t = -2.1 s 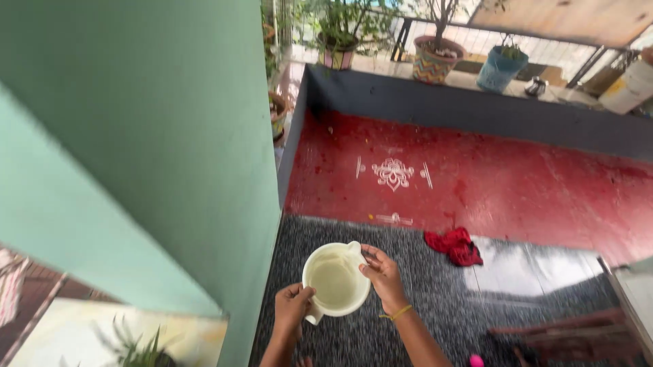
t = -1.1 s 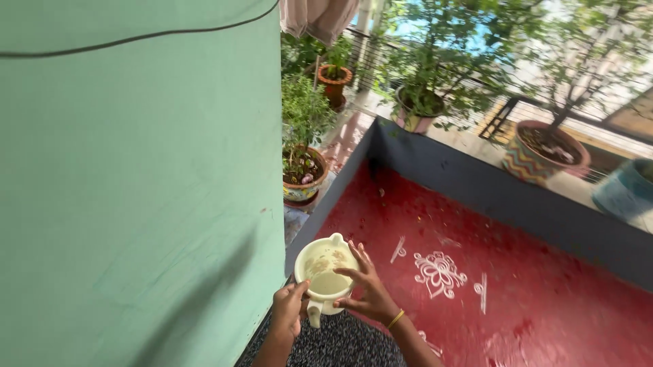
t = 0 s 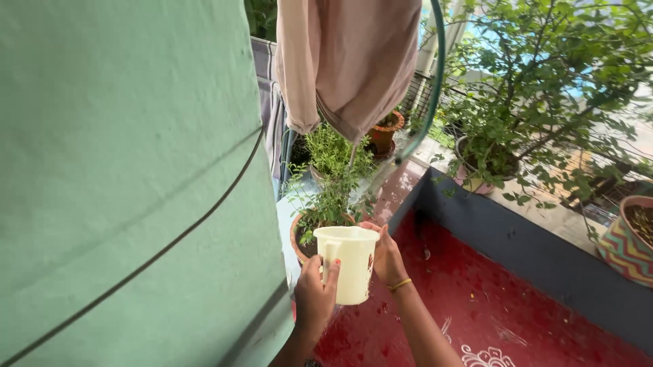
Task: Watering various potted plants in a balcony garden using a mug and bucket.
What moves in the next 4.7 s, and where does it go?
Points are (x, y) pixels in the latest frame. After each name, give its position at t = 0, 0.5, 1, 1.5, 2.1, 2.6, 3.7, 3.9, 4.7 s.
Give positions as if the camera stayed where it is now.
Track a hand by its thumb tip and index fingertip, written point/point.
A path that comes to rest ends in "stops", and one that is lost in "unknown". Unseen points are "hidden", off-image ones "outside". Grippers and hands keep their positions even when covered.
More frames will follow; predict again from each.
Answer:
cream plastic mug: (347, 263) (335, 195) (335, 181) (338, 196) (329, 287) (296, 350) outside outside outside
left hand: (335, 262)/(326, 264) (325, 159)/(310, 170) (329, 156)/(307, 146) (324, 176)/(309, 168) (296, 282)/(304, 310) outside outside outside outside
right hand: (385, 227)/(363, 224) (353, 177)/(337, 176) (354, 177)/(333, 176) (367, 183)/(346, 182) (367, 240)/(344, 232) (315, 316)/(310, 292) outside outside outside

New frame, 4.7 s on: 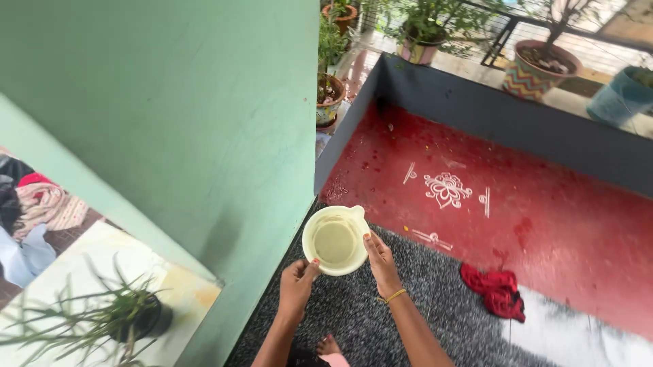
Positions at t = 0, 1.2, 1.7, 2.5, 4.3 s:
cream plastic mug: (336, 241) (117, 280) outside outside outside
left hand: (315, 262)/(321, 268) (90, 321)/(95, 312) outside outside outside
right hand: (367, 237)/(362, 227) (146, 272)/(149, 259) (33, 269)/(46, 259) outside (29, 366)/(36, 346)

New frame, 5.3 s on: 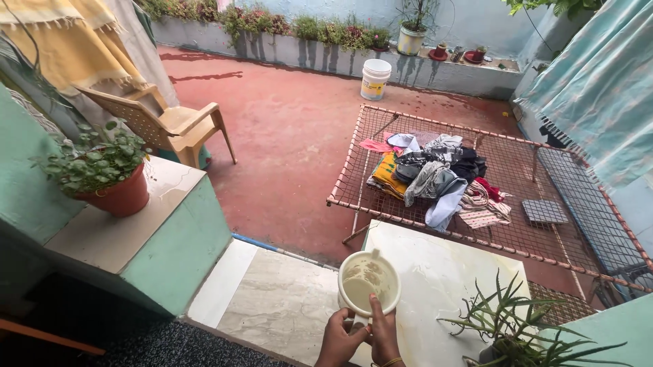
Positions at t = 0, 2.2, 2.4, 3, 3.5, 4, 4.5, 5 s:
cream plastic mug: (368, 285) (467, 300) (473, 314) (485, 317) (487, 312) (494, 314) (455, 334) (353, 324)
left hand: (368, 329)/(361, 316) (520, 332)/(491, 309) (525, 343)/(500, 324) (531, 344)/(518, 325) (532, 339)/(518, 321) (537, 343)/(521, 326) (456, 351)/(434, 363) (331, 333)/(321, 350)

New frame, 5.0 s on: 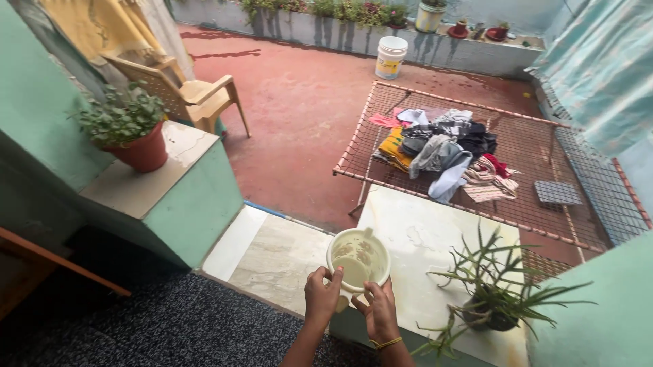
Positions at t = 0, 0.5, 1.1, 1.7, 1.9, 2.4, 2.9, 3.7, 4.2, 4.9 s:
cream plastic mug: (358, 262) (309, 208) (292, 160) (292, 104) (299, 91) (316, 62) (333, 31) (369, 14) (386, 12) (395, 10)
left hand: (340, 267)/(332, 281) (289, 215)/(294, 228) (273, 165)/(276, 173) (275, 104)/(280, 111) (284, 91)/(287, 98) (303, 60)/(306, 65) (323, 33)/(324, 38) (360, 15)/(361, 19) (377, 12)/(376, 16) (388, 12)/(387, 14)
right hand: (368, 282)/(376, 266) (327, 216)/(327, 211) (308, 162)/(305, 162) (307, 106)/(305, 109) (313, 93)/(310, 96) (327, 66)/(328, 69) (336, 34)/(342, 37) (373, 15)/(371, 22) (388, 15)/(386, 20) (399, 11)/(398, 17)

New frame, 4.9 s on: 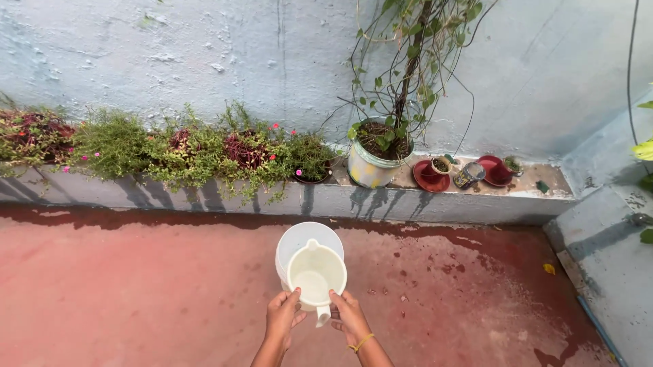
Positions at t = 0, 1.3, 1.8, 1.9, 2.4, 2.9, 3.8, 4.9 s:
cream plastic mug: (316, 275) (326, 257) (314, 257) (312, 253) (314, 242) (340, 251) (318, 282) (345, 245)
white bucket with yellow label: (304, 243) (304, 243) (304, 243) (302, 266) (299, 263) (268, 260) (283, 237) (285, 261)
left hand: (298, 290)/(296, 303) (309, 286)/(310, 286) (288, 283)/(275, 295) (284, 281)/(276, 291) (280, 268)/(275, 275) (290, 254)/(259, 253) (316, 271)/(296, 251) (270, 264)/(250, 278)
right hand: (331, 292)/(328, 296) (337, 265)/(344, 251) (325, 266)/(332, 252) (325, 264)/(332, 251) (326, 254)/(331, 242) (343, 262)/(351, 257) (322, 289)/(327, 280) (352, 259)/(356, 249)

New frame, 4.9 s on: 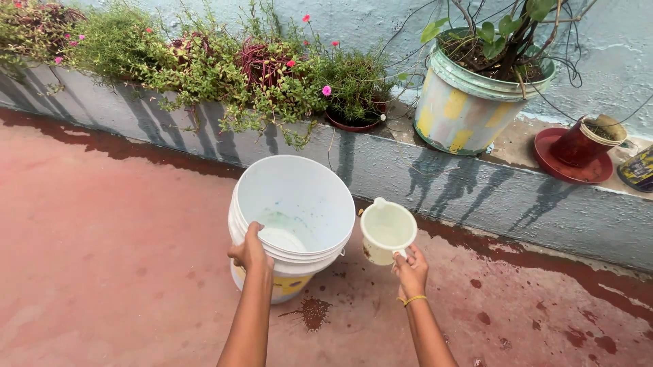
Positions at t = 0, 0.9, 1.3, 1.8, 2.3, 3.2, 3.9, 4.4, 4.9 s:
cream plastic mug: (388, 231) (351, 197) (329, 197) (327, 161) (322, 131) (285, 93) outside outside outside
white bucket with yellow label: (289, 229) (324, 250) (325, 242) (325, 242) (325, 242) (325, 242) hidden hidden hidden
left hand: (262, 224)/(235, 243) (303, 258)/(283, 284) (308, 219)/(310, 229) (296, 175)/(298, 196) (280, 136)/(290, 151) (244, 105)/(244, 122) outside outside outside
right hand: (394, 254)/(404, 242) (366, 220)/(376, 205) (348, 219)/(356, 210) (354, 182)/(362, 190) (368, 139)/(368, 158) (329, 92)/(326, 106) (60, 53)/(56, 67) outside outside

